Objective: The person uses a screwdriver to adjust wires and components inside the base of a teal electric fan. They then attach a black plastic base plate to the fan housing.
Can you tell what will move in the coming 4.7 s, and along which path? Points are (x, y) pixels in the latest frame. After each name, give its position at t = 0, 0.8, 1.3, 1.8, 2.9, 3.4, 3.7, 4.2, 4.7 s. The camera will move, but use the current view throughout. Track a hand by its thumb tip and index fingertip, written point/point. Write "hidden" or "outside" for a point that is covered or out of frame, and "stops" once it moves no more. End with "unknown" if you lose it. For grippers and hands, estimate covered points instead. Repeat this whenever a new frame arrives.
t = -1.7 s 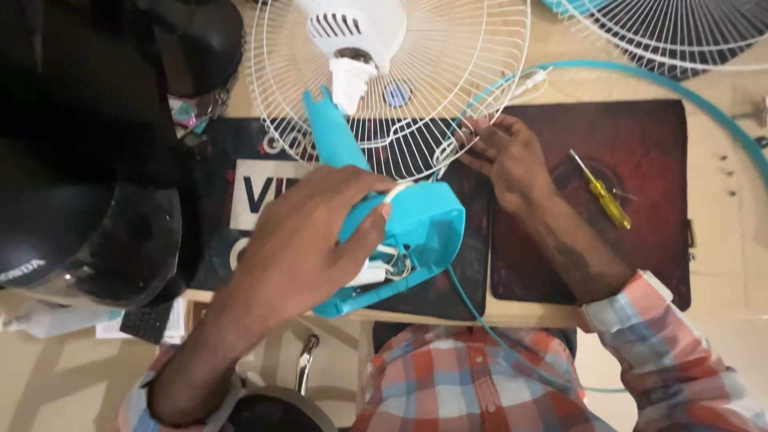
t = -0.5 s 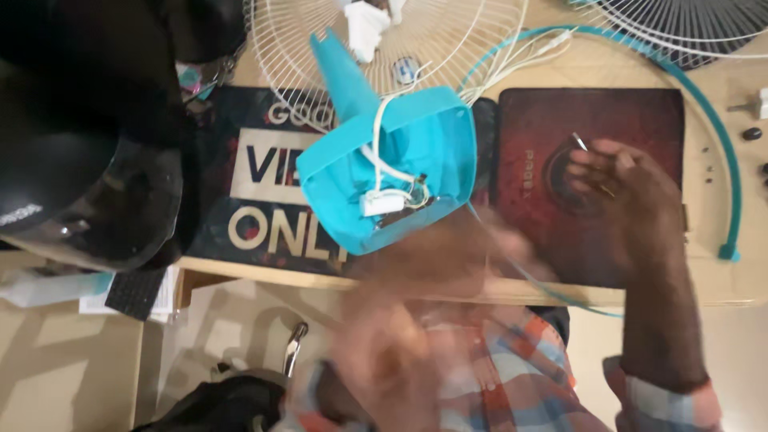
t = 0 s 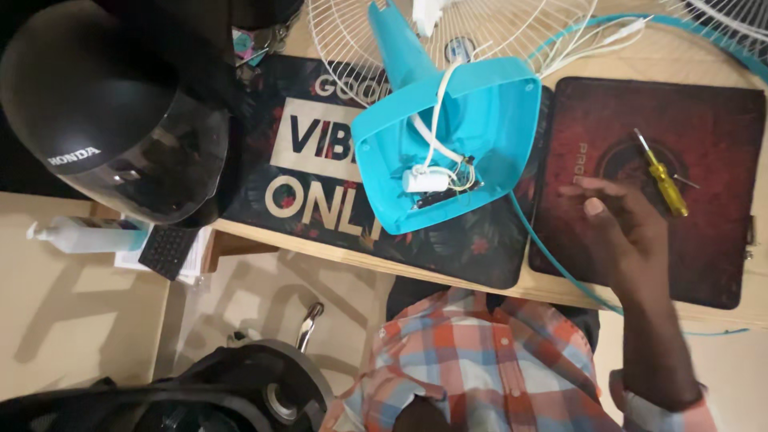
detached white wire fan grille: (734, 22) (734, 22) (734, 22) (734, 22) hidden hidden hidden outside outside
left hand: (581, 420)/(599, 381) (570, 322)/(575, 299) outside outside (576, 325)/(630, 331) (498, 274)/(509, 261) (523, 277)/(535, 261) outside outside
right hand: (589, 203)/(582, 183) (659, 217)/(690, 190) outside outside outside outside outside outside outside

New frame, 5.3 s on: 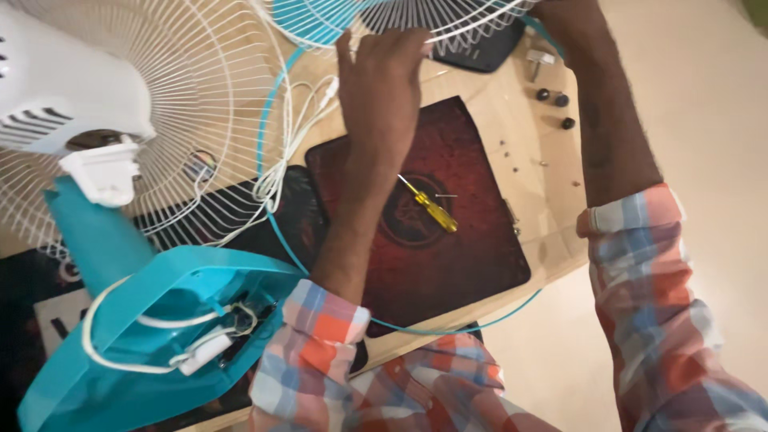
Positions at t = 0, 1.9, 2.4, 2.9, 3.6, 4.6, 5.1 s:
black plastic base plate: (480, 36) hidden hidden hidden (618, 90) (624, 78) (654, 91)
detached white wire fan grille: (402, 14) (416, 28) (402, 19) (391, 32) (417, 47) stops
teal plastic grille rim strip: (294, 58) (379, 45) (390, 44) (423, 76) (404, 101) (443, 56) (443, 37)
left hand: (421, 49)/(423, 40) (419, 112)/(442, 104) (423, 97)/(440, 81) (420, 102)/(432, 89) (413, 139)/(404, 121) (490, 129)/(502, 113) (490, 106)/(488, 96)

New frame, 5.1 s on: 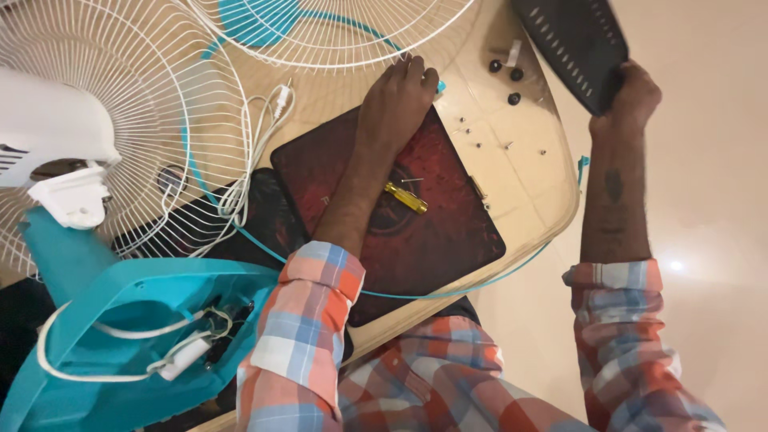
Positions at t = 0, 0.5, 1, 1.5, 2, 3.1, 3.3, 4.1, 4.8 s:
black plastic base plate: (574, 46) (585, 55) (552, 68) (557, 45) (447, 164) (234, 341) (206, 367) (282, 408) (270, 370)
teal plastic grille rim strip: (354, 24) (368, 23) (382, 29) (331, 17) stops
left hand: (426, 85)/(422, 76) (417, 68)/(408, 43) (410, 71)/(389, 34) (423, 127)/(399, 107) (371, 372)/(318, 295) outside/(259, 400) outside outside outside/(219, 431)
right hand: (627, 63)/(620, 54) (658, 59)/(655, 43) (638, 66)/(640, 48) (629, 60)/(628, 44) (533, 157)/(526, 129) (258, 317)/(237, 269) (246, 314)/(225, 273) (316, 358)/(301, 333) (330, 310)/(323, 304)

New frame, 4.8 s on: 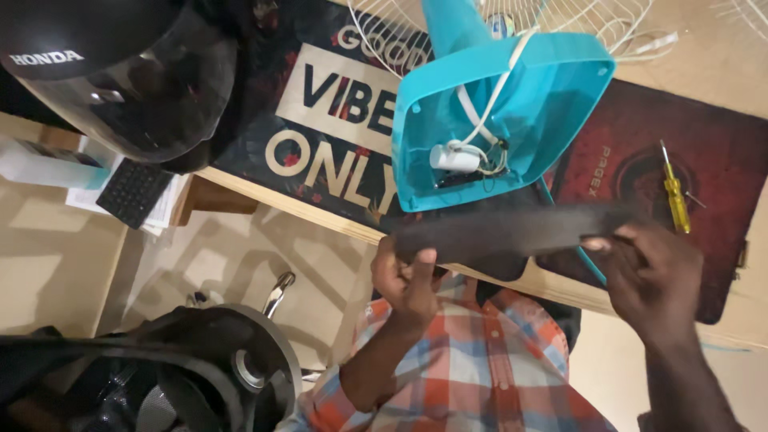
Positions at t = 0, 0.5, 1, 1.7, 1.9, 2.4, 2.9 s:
teal fan base housing: (492, 118) (492, 118) (492, 118) (498, 76) (500, 78) (510, 72) (511, 82)
black plastic base plate: (510, 232) (492, 177) (506, 157) (498, 145) (497, 146) (506, 139) (509, 145)
left hand: (426, 248)/(418, 232) (401, 206)/(401, 177) (423, 193)/(395, 155) (428, 175)/(386, 134) (434, 155)/(391, 100) (445, 146)/(398, 97) (443, 143)/(402, 94)
right hand: (595, 238)/(597, 229) (576, 189)/(579, 174) (585, 165)/(601, 148) (563, 151)/(586, 128) (565, 147)/(587, 119) (574, 136)/(587, 101) (566, 147)/(610, 104)

